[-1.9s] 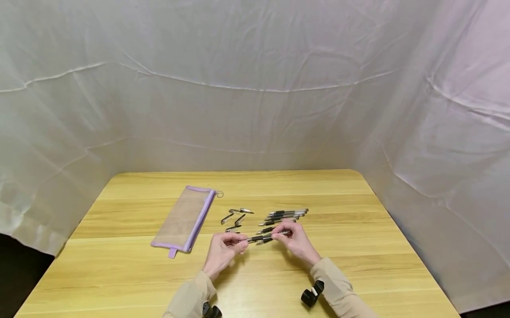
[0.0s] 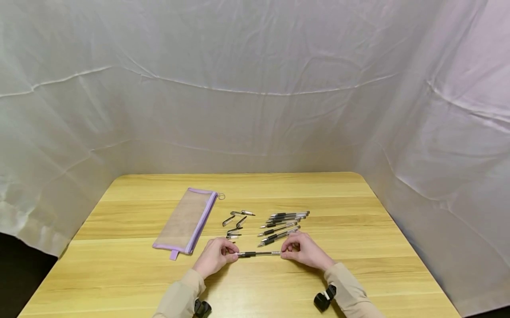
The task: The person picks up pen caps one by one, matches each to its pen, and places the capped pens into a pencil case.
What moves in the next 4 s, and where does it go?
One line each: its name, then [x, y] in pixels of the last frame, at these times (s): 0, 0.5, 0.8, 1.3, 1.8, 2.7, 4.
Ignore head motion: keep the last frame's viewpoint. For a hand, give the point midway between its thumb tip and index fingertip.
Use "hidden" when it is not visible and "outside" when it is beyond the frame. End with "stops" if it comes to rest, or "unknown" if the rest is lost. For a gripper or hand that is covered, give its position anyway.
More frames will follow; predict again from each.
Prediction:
left hand: [240, 255] [234, 249] [228, 245] stops
right hand: [282, 254] [288, 241] [290, 237] [287, 237] [286, 237] [290, 238] [291, 239]

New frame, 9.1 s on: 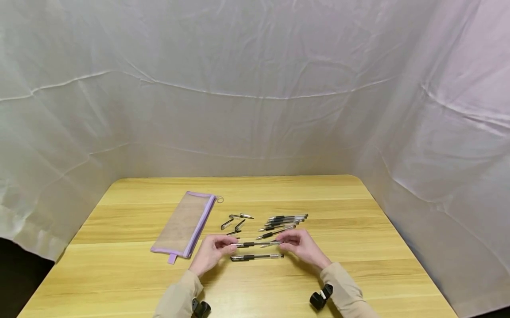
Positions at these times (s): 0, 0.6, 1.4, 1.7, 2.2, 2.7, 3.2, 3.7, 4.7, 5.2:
left hand: [239, 245] [239, 249] [238, 250] [237, 251] [237, 251] [236, 248] [235, 248] [234, 245] [232, 237] [232, 238]
right hand: [279, 244] [279, 249] [280, 251] [279, 251] [281, 248] [291, 238] stops

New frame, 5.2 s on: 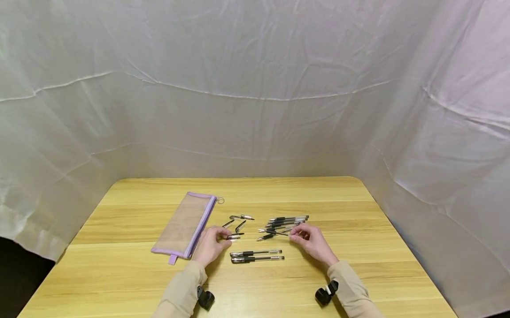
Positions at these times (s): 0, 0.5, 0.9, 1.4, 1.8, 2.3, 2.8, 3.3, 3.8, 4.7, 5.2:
black gel pen: [282, 233] [282, 233] [281, 233] [277, 233] [273, 234] [271, 235] [272, 235] [270, 236] [268, 236] [265, 236] [262, 234]
clear pen cap with black clip: [233, 238] [233, 237] [233, 237] [237, 234] [241, 235] [245, 235] [243, 235] [245, 236] [247, 238] [244, 239] [240, 236]
left hand: [233, 239] [233, 240] [232, 238] [235, 233] [239, 234] [242, 234] [241, 233] [244, 235] [246, 236] [246, 237] [241, 234]
right hand: [292, 237] [291, 238] [291, 236] [286, 236] [282, 237] [281, 239] [282, 237] [280, 238] [279, 238] [276, 236] [273, 234]

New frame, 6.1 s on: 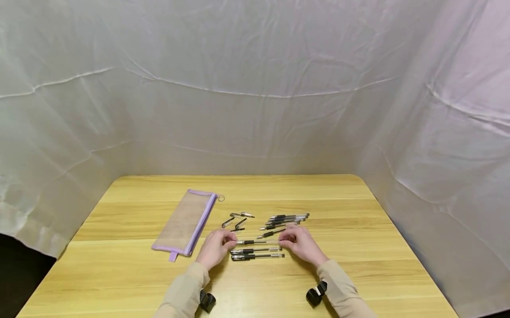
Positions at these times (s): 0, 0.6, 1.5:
right hand: [279, 244] [279, 244] [288, 229]

